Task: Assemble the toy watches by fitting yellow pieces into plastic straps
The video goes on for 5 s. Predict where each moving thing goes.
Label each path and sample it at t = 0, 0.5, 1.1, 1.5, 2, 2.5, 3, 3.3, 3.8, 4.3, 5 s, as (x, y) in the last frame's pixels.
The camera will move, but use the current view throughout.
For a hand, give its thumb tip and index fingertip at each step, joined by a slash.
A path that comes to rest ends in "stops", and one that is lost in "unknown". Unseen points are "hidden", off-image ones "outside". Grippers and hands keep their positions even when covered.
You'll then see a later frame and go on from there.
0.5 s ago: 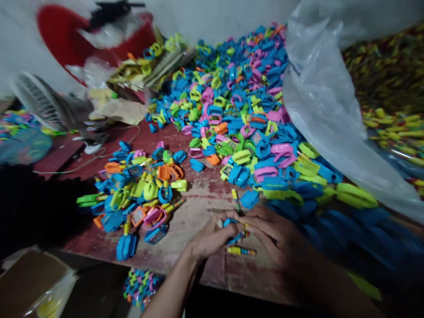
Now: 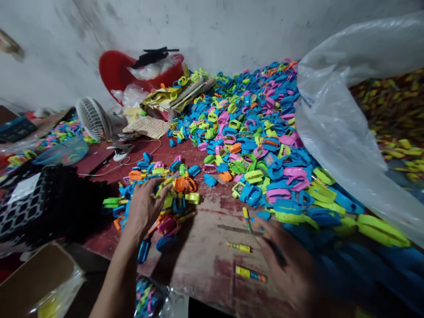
pink toy watch: (209, 168) (216, 182) (226, 207) (236, 230) (234, 280) (219, 260) (230, 262) (236, 263) (238, 267) (239, 273) (239, 272)
yellow toy piece: (240, 247) (240, 247) (240, 247) (240, 247) (240, 247) (243, 247) (248, 247) (254, 247) (256, 252) (260, 260) (265, 263)
left hand: (174, 188)/(169, 184) (207, 169)/(209, 163) (215, 165)/(209, 154) (238, 221)/(237, 213) (250, 285)/(248, 270) (233, 262)/(231, 255) (246, 261)/(243, 247) (253, 263)/(249, 252) (258, 269)/(252, 260) (262, 277)/(254, 271) (266, 277)/(256, 270)

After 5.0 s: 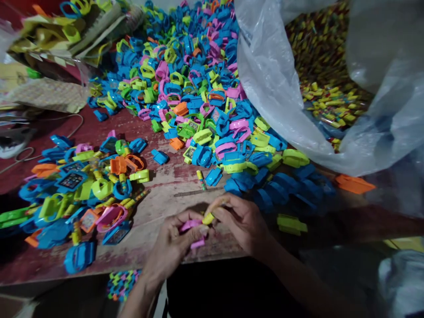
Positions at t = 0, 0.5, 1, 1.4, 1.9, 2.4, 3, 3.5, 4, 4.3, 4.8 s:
pink toy watch: (193, 231) (149, 196) (110, 165) stops
yellow toy piece: hidden (205, 213) (215, 206) (214, 199) (199, 180) (195, 184) (205, 196) (209, 200) (204, 209) (203, 211) (199, 208)
lime green toy watch: (189, 154) (189, 154) (189, 154) (174, 166) (184, 181) (178, 188) (179, 201) (190, 208) (193, 213) (192, 213) (187, 211)
blue toy watch: (202, 156) (202, 156) (202, 156) (180, 180) (184, 251) stops
left hand: (211, 228)/(207, 224) (151, 171)/(146, 161) (192, 162)/(190, 148) (168, 170)/(174, 158) (185, 182)/(185, 170) (176, 196)/(171, 163) (187, 203)/(188, 189) (196, 206)/(196, 202) (199, 215)/(200, 209) (202, 210)/(201, 211) (199, 208)/(196, 209)
right hand: (213, 208)/(208, 211) (211, 216)/(205, 214) (220, 211)/(211, 201) (209, 203)/(203, 187) (193, 183)/(191, 175) (188, 188)/(191, 201) (208, 200)/(198, 194) (208, 204)/(202, 198) (210, 208)/(195, 207) (215, 209)/(191, 208) (209, 207)/(192, 210)

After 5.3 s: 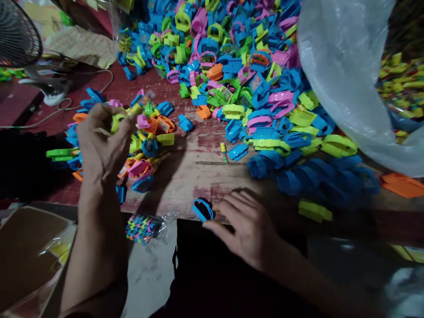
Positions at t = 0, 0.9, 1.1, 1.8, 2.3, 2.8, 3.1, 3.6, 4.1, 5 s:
lime green toy watch: (119, 122) (128, 134) stops
blue toy watch: (203, 210) (224, 167) (220, 167) (205, 168) (217, 169) (209, 177) (211, 178) (214, 178) (214, 182) (143, 142)
yellow toy piece: (224, 152) (224, 152) (224, 152) (222, 146) (233, 169) (232, 166) (230, 167) (228, 171) (228, 172) (150, 125)
left hand: (138, 119)/(132, 123) (231, 166)/(231, 163) unknown
right hand: (206, 219)/(215, 213) (231, 176)/(226, 179) (233, 168)/(225, 163) (224, 151)/(215, 143) (229, 169)/(223, 166) (234, 170)/(228, 165) (231, 169)/(225, 165) (233, 171)/(225, 169) (230, 174)/(224, 172) (235, 176)/(232, 157)

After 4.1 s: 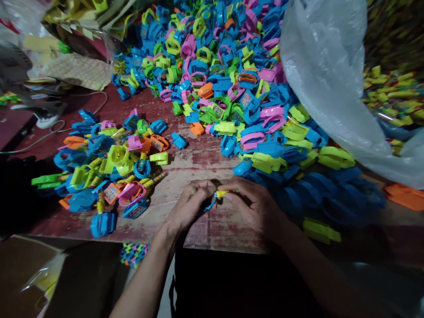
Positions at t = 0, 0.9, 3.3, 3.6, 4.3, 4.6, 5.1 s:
blue toy watch: (210, 201) (136, 164) (140, 170) stops
yellow toy piece: (223, 193) (132, 146) hidden hidden hidden hidden hidden
orange toy watch: (197, 129) (197, 129) hidden (214, 165) (218, 171) stops
yellow toy piece: hidden hidden hidden outside (233, 152) (229, 157) (226, 156)
left hand: (216, 190)/(215, 201) (138, 154)/(137, 153) unknown
right hand: (226, 195)/(219, 193) (231, 196)/(226, 176) (357, 101)/(365, 97) (408, 63)/(411, 66) (232, 152)/(231, 154) (229, 159)/(228, 157) (233, 154)/(227, 155)

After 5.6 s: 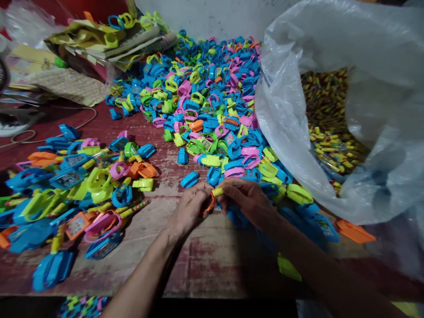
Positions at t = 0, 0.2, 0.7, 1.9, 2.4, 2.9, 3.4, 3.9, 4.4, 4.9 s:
orange toy watch: (209, 202) (209, 200) (209, 203) (150, 168) stops
blue toy watch: (189, 179) (189, 179) (189, 179) (189, 179) (191, 179) (192, 180) (203, 187) stops
yellow toy piece: hidden hidden hidden hidden hidden hidden (224, 180) (215, 176) (215, 181) (216, 181)
right hand: (222, 186)/(218, 196) (222, 184)/(222, 197) (219, 182)/(223, 200) (259, 167)/(249, 174) (324, 155)/(331, 154) (327, 139)/(326, 143) (214, 179)/(223, 180) (214, 170)/(217, 178) (214, 173)/(216, 183) (215, 173)/(217, 185)

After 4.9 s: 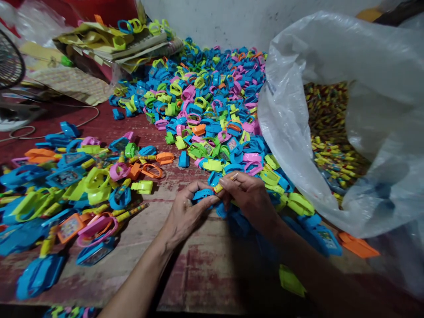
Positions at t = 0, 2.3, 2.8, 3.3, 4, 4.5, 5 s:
blue toy watch: (204, 195) hidden hidden (119, 191) stops
lime green toy watch: (213, 164) hidden hidden (204, 195) (209, 202) (211, 206) (211, 205)
right hand: (219, 179)/(220, 191) (197, 201)/(198, 200) unknown

